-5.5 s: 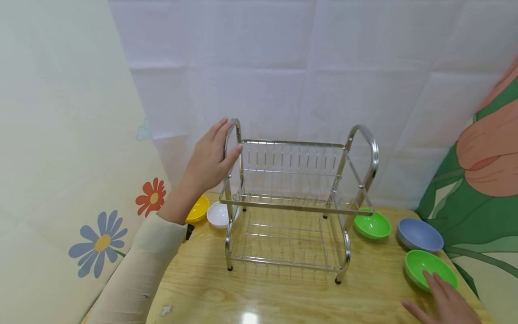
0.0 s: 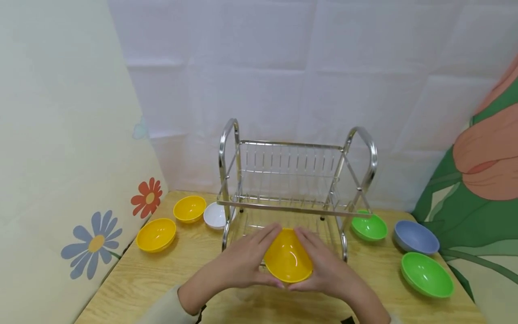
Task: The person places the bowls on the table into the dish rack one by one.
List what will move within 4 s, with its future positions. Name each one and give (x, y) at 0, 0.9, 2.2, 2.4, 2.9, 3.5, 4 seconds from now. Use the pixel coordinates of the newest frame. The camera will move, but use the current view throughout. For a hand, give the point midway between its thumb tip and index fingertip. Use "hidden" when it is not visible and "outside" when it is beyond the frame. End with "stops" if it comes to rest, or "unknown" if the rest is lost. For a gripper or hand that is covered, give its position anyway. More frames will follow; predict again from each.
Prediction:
yellow plastic bowl: (288, 257) (281, 247) (282, 246) (282, 247) (279, 243) (268, 238) (259, 239)
left hand: (285, 257) (281, 249) (284, 250) (280, 250) (240, 228) (204, 166) (232, 131)
right hand: (294, 260) (294, 246) (291, 228) (290, 225) (283, 223) (272, 216) (259, 219)

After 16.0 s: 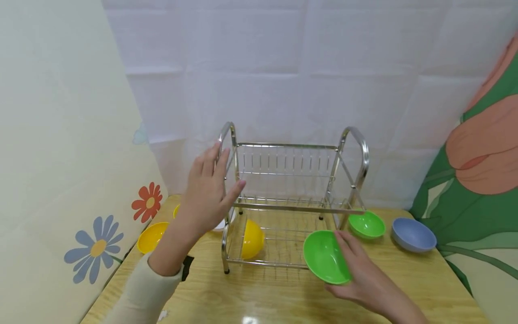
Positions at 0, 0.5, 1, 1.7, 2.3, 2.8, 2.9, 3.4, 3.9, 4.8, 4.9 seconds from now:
green plastic bowl: (328, 257) (310, 252) (296, 251) (286, 261) (282, 258) (276, 249) (277, 249) (284, 250) (285, 249) stops
left hand: (238, 164) (267, 230) (279, 251) (285, 264) (281, 261) (273, 254) (274, 254) (281, 255) (284, 254) (277, 247) (270, 243)
right hand: (332, 259) (316, 255) (303, 255) (291, 262) (290, 262) (311, 233) (314, 231) (306, 230) (300, 230) (294, 229) (293, 228)

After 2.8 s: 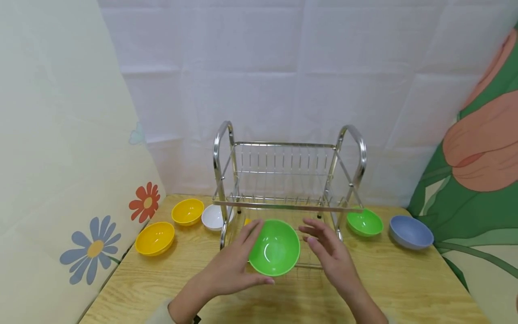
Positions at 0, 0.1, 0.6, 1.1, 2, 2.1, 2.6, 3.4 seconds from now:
green plastic bowl: (274, 248) (276, 248) (282, 249) (284, 248) (285, 248) (286, 247) (288, 241) (278, 240)
left hand: (272, 253) (273, 253) (279, 254) (282, 253) (275, 246) (268, 242) (229, 225) (218, 140)
right hand: (309, 232) (312, 230) (305, 229) (298, 228) (292, 228) (292, 227) (290, 221) (277, 218)

